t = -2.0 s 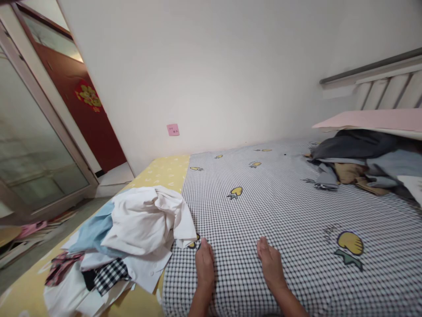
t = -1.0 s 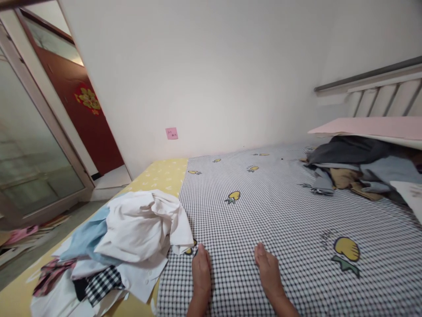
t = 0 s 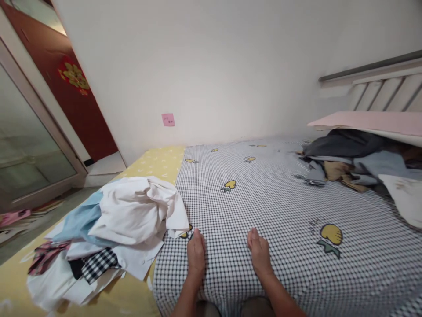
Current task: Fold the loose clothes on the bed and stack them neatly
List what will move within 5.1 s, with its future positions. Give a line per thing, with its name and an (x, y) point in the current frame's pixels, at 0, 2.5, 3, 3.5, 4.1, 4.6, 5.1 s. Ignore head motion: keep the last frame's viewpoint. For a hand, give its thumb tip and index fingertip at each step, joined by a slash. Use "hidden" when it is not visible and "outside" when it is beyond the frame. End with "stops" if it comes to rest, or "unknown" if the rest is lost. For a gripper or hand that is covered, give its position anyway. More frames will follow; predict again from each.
white polo shirt: (137, 210) hidden outside outside outside outside outside

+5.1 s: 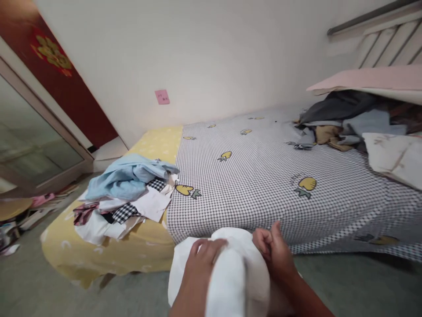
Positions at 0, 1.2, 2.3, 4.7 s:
white polo shirt: (228, 273) (226, 245) (226, 245) (225, 263)
right hand: (275, 220)/(265, 250) (258, 197)/(253, 220) (254, 196)/(252, 220) (272, 240)/(267, 225)

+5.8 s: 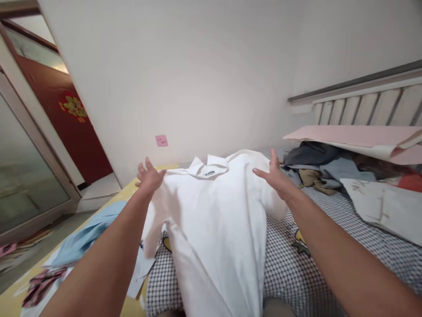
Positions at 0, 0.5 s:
white polo shirt: (218, 225) (220, 255)
left hand: (164, 171)/(152, 159) (183, 303)/(186, 302)
right hand: (254, 170)/(269, 151) (257, 267)/(260, 256)

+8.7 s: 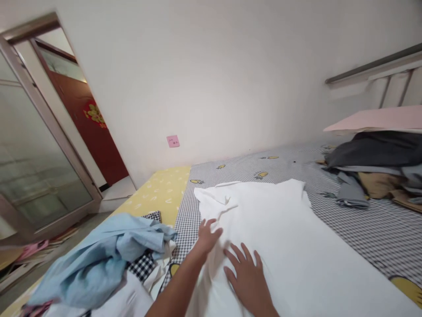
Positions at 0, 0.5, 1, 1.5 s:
white polo shirt: (274, 247) (285, 298) outside outside
left hand: (218, 230)/(214, 221) outside outside outside
right hand: (228, 266)/(223, 250) (242, 311)/(234, 283) outside unknown

